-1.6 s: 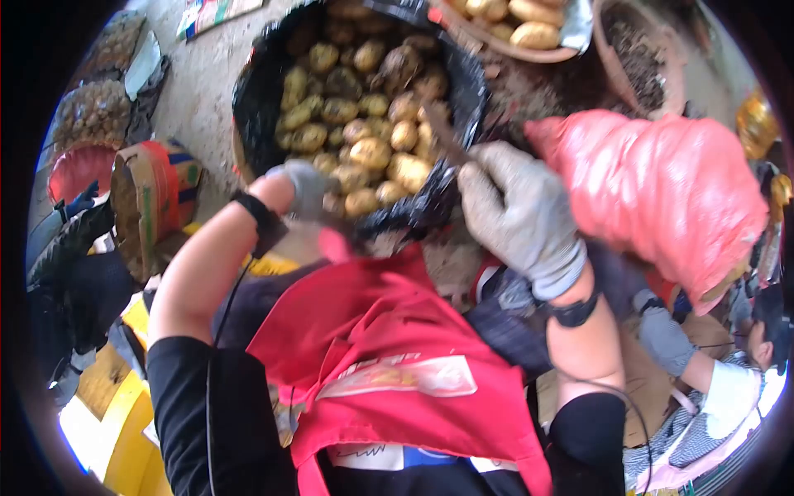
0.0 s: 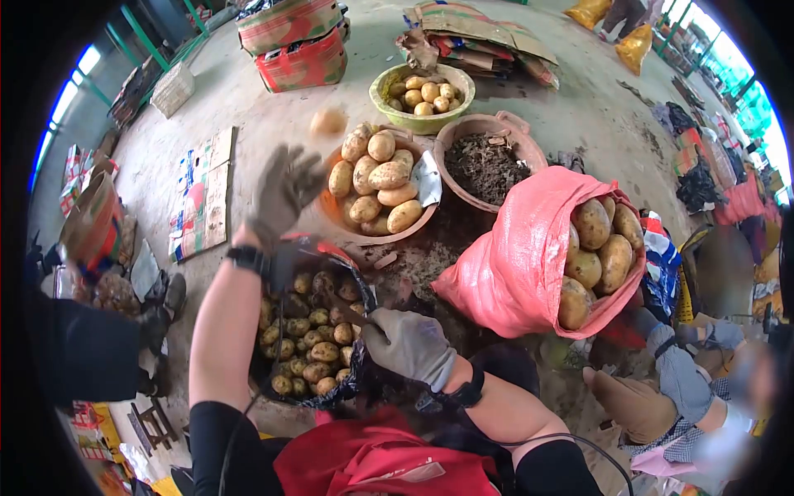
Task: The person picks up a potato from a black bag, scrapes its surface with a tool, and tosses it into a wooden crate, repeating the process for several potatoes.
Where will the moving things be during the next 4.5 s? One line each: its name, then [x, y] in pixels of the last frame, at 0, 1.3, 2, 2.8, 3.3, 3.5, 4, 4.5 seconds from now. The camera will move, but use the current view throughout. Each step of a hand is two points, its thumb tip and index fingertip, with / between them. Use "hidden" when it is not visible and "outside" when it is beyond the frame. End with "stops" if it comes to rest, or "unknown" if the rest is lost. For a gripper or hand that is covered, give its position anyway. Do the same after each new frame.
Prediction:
scraping knife: [359, 319] [335, 341] [368, 398] [362, 391] [374, 383] [373, 389] [354, 403] [366, 369]
long yellow potato: hidden [275, 370] [331, 414] [344, 401] [347, 404] [335, 408] [329, 408] [329, 413]
left hand: [297, 161]/[310, 157] [280, 376]/[277, 365] [350, 442]/[315, 393] [362, 422]/[330, 385] [356, 415]/[328, 387] [352, 433]/[319, 389] [347, 425]/[313, 391] [342, 433]/[304, 397]
right hand: [368, 328]/[376, 328] [343, 350]/[351, 348] [355, 411]/[356, 407] [371, 404]/[385, 401] [364, 397]/[367, 390] [357, 416]/[349, 390] [365, 412]/[375, 411] [371, 378]/[376, 384]

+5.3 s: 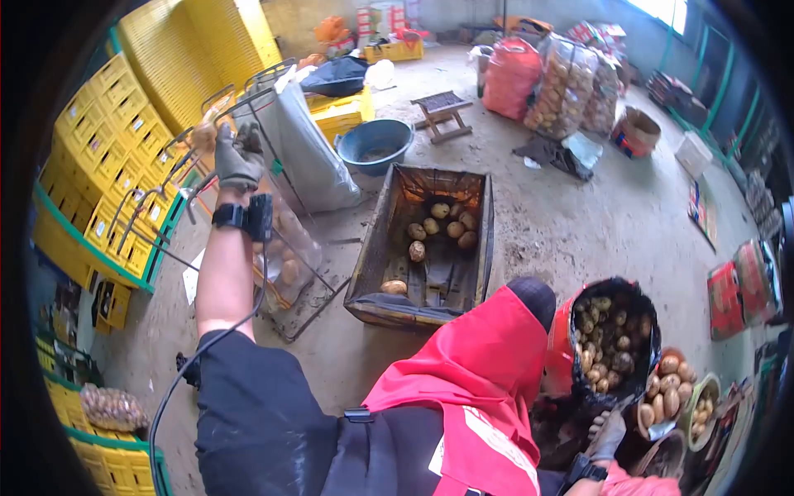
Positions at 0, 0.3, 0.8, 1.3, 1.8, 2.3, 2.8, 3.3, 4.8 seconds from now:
scraping knife: [617, 410] [632, 407] [647, 414] [650, 409] [649, 408] [647, 407] [646, 420] [648, 434] [596, 432]
small round potato: hidden hidden hidden [582, 358] [603, 360] [628, 362] [640, 378] [598, 419] hidden
brown dirty potato: hidden hidden hidden hidden hidden [621, 378] [639, 411] [637, 416] hidden
left hand: [233, 123]/[247, 120] [397, 145]/[411, 143] [609, 335]/[613, 329] [579, 354]/[589, 352] [575, 358]/[577, 375] [633, 362]/[619, 375] [641, 367]/[648, 387] [623, 404]/[622, 412] [372, 104]/[392, 107]
right hand: [620, 407]/[609, 414] [627, 409]/[618, 411] [645, 415]/[632, 419] [642, 412]/[639, 414] [643, 411]/[639, 413] [643, 410]/[638, 413] [649, 417]/[639, 409] [642, 426]/[642, 415] [630, 408]/[617, 404]

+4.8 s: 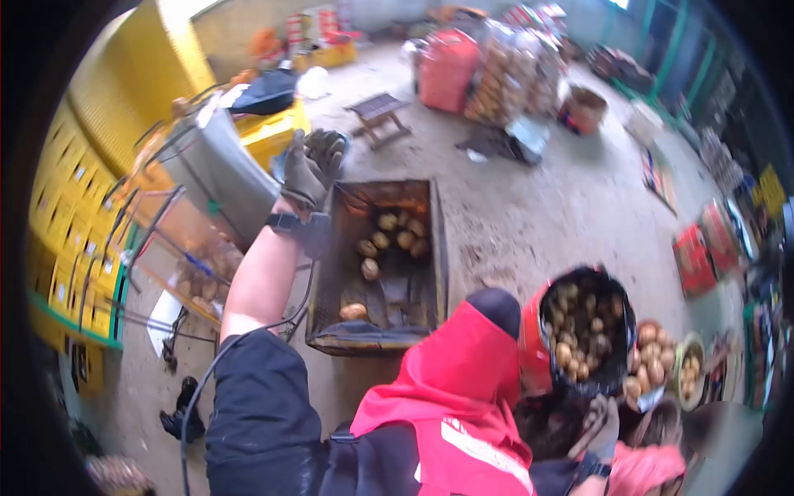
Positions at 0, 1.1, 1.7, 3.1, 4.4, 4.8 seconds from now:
scraping knife: [586, 428] [634, 394] [630, 391] [638, 396] [596, 428] [593, 398]
handful of potatoes: hidden hidden hidden [594, 364] [274, 163] [192, 122]
left hand: [296, 130]/[319, 130] [569, 315]/[571, 303] [552, 338]/[557, 330] [606, 362]/[591, 373] [234, 156]/[274, 152] [178, 120]/[199, 108]
right hand: [616, 399]/[602, 397] [628, 392]/[623, 390] [624, 389]/[621, 390] [632, 396]/[631, 395] [608, 401]/[603, 404] [600, 376]/[594, 380]

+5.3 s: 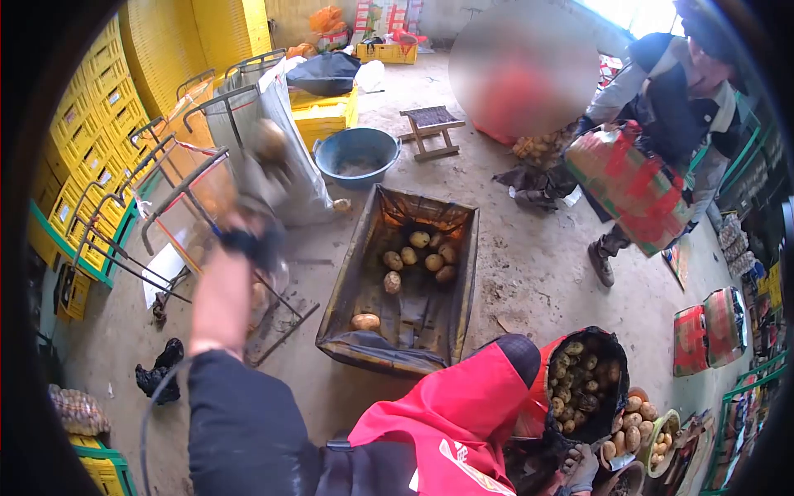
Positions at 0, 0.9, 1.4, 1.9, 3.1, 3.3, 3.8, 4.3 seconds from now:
scraping knife: [578, 459] [576, 481] [621, 463] [628, 453] [608, 462] [603, 463] [607, 466] [600, 466]
left hand: [247, 131]/[265, 126] [505, 256]/[510, 260] [559, 276]/[563, 269] [588, 370]/[588, 360] [591, 460]/[613, 438] [586, 461]/[610, 443] [597, 466]/[612, 445] [600, 460]/[601, 455]
right hand: [587, 444]/[579, 448] [584, 467]/[575, 467] [625, 451]/[616, 452] [634, 445]/[622, 443] [608, 467]/[597, 464] [602, 471]/[591, 473] stops

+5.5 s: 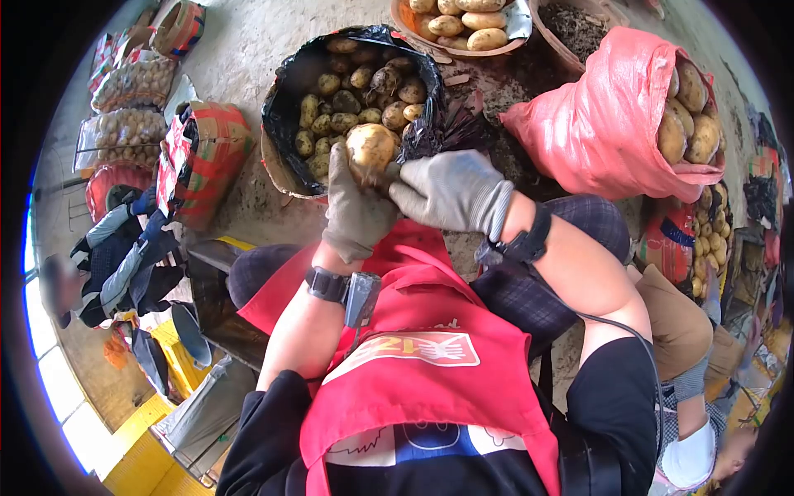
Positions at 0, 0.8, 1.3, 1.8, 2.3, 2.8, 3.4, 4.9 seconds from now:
scraping knife: [382, 177] [398, 152] [375, 186] [448, 134] [417, 159] [405, 184] [393, 190] [417, 103]
oval yellow potato: [370, 149] [372, 146] [367, 148] [222, 334] hidden hidden hidden hidden
left hand: [334, 145]/[379, 140] [396, 167]/[397, 133] [325, 149]/[380, 137] [216, 338]/[223, 325] [305, 343]/[310, 345] [302, 335]/[305, 332] [186, 274]/[182, 264] [348, 146]/[340, 95]
right hand: [394, 188]/[417, 187] [403, 169]/[425, 174] [391, 191]/[416, 190] [442, 147]/[437, 134] [426, 198]/[416, 167] [397, 199]/[403, 196] [392, 194]/[391, 207] [400, 104]/[397, 119]

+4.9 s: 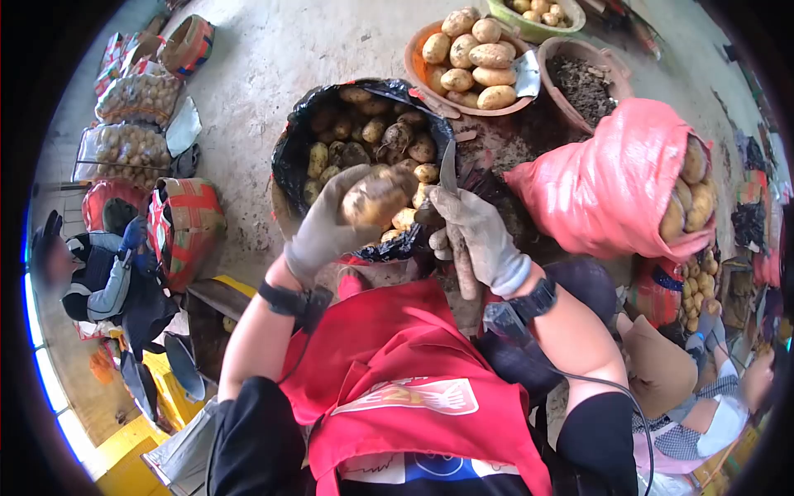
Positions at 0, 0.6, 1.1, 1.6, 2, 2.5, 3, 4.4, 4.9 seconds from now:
scraping knife: [450, 192] [450, 233] [454, 196] [442, 205] [432, 213] [429, 214] [428, 216] [418, 276] [421, 256]
large muddy potato: [377, 197] [388, 262] [409, 268] [404, 234] [403, 240] [403, 231] [397, 241] [409, 233] [397, 247]
left hand: [381, 230]/[369, 170] [390, 287]/[370, 227] [393, 296]/[414, 236] [424, 265]/[402, 218] [371, 231]/[418, 235] [375, 226]/[411, 226] [409, 260]/[414, 231] [390, 233]/[423, 218] [364, 234]/[418, 239]
right hand: [437, 197]/[428, 204] [432, 260]/[415, 233] [451, 219]/[432, 221] [464, 241]/[467, 238] [440, 233]/[452, 237] [439, 235]/[457, 239] [438, 235]/[452, 236] [427, 281]/[446, 277] [435, 272]/[447, 273]

